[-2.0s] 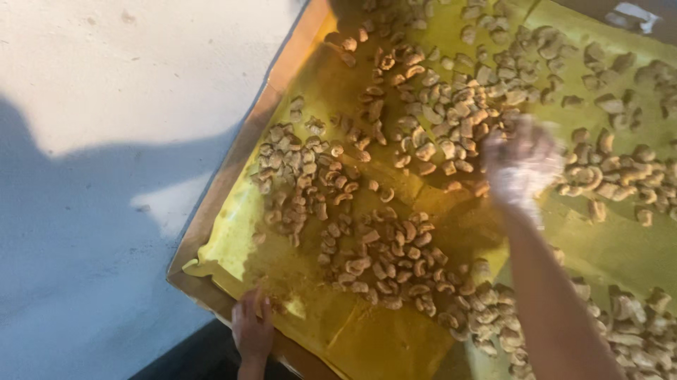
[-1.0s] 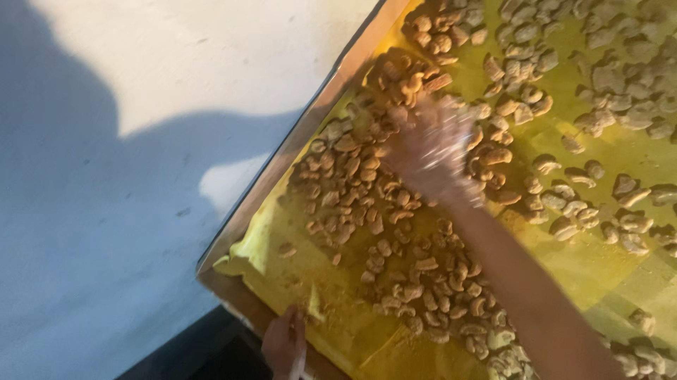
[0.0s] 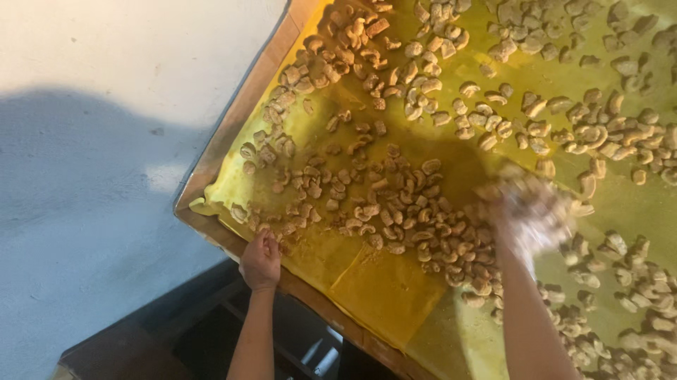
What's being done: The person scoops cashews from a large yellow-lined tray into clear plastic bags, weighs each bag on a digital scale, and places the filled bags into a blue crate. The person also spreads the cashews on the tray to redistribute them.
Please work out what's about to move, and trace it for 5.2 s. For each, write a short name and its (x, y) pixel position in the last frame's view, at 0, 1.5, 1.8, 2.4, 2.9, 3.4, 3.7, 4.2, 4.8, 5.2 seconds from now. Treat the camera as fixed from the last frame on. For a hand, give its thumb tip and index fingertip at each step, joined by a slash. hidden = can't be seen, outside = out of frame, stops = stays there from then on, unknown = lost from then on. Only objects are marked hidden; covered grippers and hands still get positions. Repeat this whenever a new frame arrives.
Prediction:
left hand: (271, 235)/(266, 228) (273, 237)/(267, 230) (273, 239)/(268, 233) (296, 267)/(260, 268) (301, 267)/(269, 265) (303, 265)/(268, 264) (303, 260)/(266, 264) (305, 267)/(269, 264) (310, 267)/(277, 264) (308, 266)/(279, 264)
right hand: (508, 191)/(543, 178) (346, 106)/(365, 74) (406, 116)/(433, 83) (618, 334)/(654, 321) (447, 263)/(476, 233) outside outside (564, 127)/(588, 99) (538, 219)/(570, 196) (457, 259)/(473, 221)

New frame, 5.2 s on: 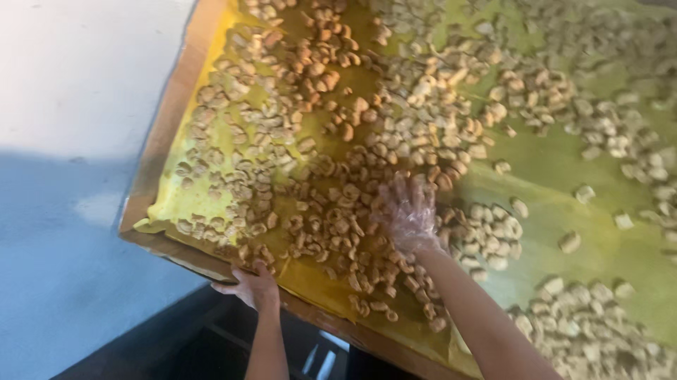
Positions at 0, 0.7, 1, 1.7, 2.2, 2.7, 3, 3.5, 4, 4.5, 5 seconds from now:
left hand: (255, 259)/(229, 264) (517, 243)/(525, 210) (507, 230)/(512, 203) (490, 240)/(493, 213) (563, 257)/(563, 228) (600, 264)/(582, 231) (577, 248)/(560, 217) (605, 203)/(585, 178) (649, 217)/(635, 188) (622, 227)/(610, 199) (569, 195)/(557, 169)
right hand: (373, 219)/(382, 182) (582, 306)/(604, 292) (557, 277)/(595, 267) (465, 299)/(489, 268) outside (632, 272)/outside outside outside outside outside (641, 148)/(646, 114)

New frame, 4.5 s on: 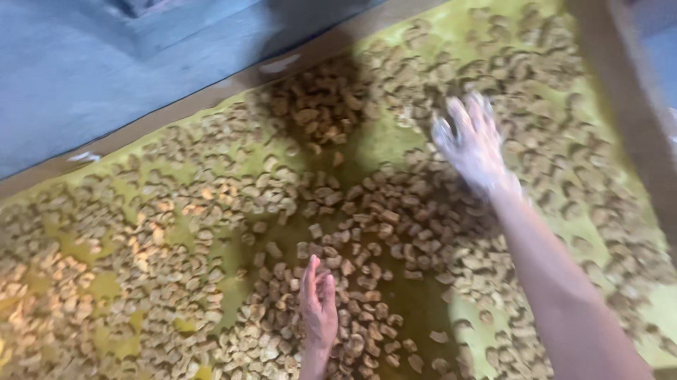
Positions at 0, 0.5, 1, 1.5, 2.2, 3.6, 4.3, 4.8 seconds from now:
left hand: (328, 280)/(312, 259) (279, 282)/(262, 265) (282, 291)/(266, 268) (298, 254)/(281, 230) (234, 323)/(214, 301) (267, 372)/(251, 338) (288, 372)/(266, 346) (313, 327)/(292, 304)
right hand: (435, 138)/(452, 103) (298, 209)/(276, 188) (405, 209)/(429, 181) (400, 164)/(395, 145) (339, 291)/(348, 257) (500, 326)/(533, 320) (452, 200)/(464, 170) (436, 188)/(450, 135)

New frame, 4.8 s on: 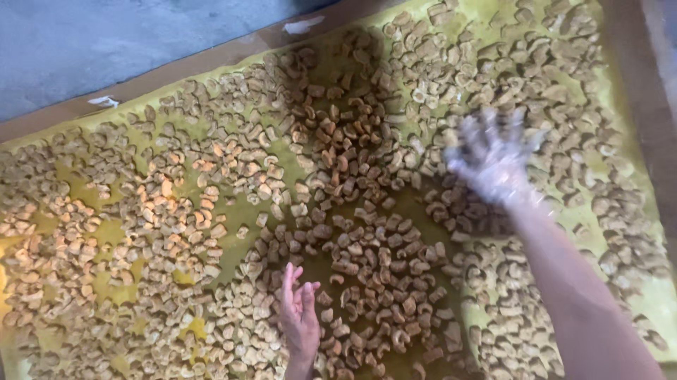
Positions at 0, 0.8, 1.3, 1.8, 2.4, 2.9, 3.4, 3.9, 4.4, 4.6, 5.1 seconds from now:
left hand: (307, 286)/(288, 264) (299, 286)/(280, 269) (250, 311)/(235, 296) (223, 307)/(215, 289) (254, 282)/(257, 271) (302, 356)/(305, 325) outside outside outside outside outside
right hand: (442, 163)/(462, 110) (318, 168)/(309, 133) (261, 319)/(241, 292) (224, 314)/(219, 283) (329, 301)/(349, 285) outside outside outside outside outside outside

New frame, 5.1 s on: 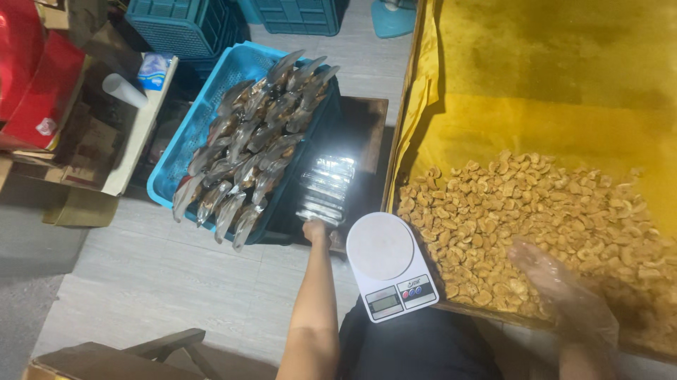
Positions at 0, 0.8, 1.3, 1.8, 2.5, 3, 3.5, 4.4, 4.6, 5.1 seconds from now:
clear plastic bag with silver backing: (319, 214) (409, 158) (575, 210) (551, 197) (561, 199) (552, 211) (537, 205) (568, 220) (565, 206) (483, 213)
left hand: (317, 210)/(311, 213) (435, 202)/(433, 201) (554, 232)/(549, 230) (538, 232)/(549, 211) (505, 204)/(467, 177) (472, 200)/(463, 194) (470, 191)/(462, 185) (540, 223)/(537, 215) (525, 211)/(546, 199) (462, 227)/(472, 197)
right hand: (507, 246)/(509, 233) (544, 233)/(535, 223) (607, 232)/(582, 244) (568, 214)/(562, 226) (567, 219)/(555, 223) (624, 225)/(605, 218) (598, 224)/(588, 236) (593, 237)/(574, 228) (591, 221)/(580, 196) (512, 269)/(511, 244)

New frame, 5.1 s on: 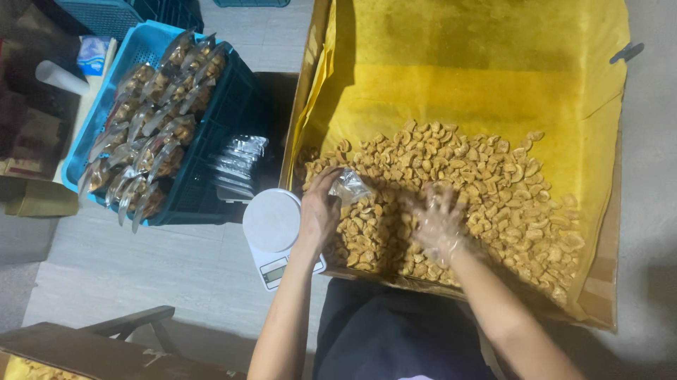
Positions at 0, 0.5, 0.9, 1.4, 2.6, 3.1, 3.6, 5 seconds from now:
clear plastic bag with silver backing: (350, 187) (360, 193) (367, 195) (436, 199) (420, 207) (403, 204) (418, 200) (443, 211)
handful of cashews: hidden hidden (426, 224) (484, 183) hidden hidden hidden hidden
left hand: (332, 202)/(339, 172) (344, 209)/(350, 176) (355, 209)/(361, 175) (434, 214)/(427, 177) (400, 215)/(420, 190) (389, 215)/(405, 186) (407, 217)/(420, 173) (424, 216)/(446, 190)
right hand: (407, 239)/(412, 215) (421, 237)/(408, 207) (418, 238)/(409, 211) (489, 174)/(489, 151) (451, 243)/(464, 213) (463, 233)/(445, 216) (459, 233)/(462, 213) (564, 121)/(584, 118)

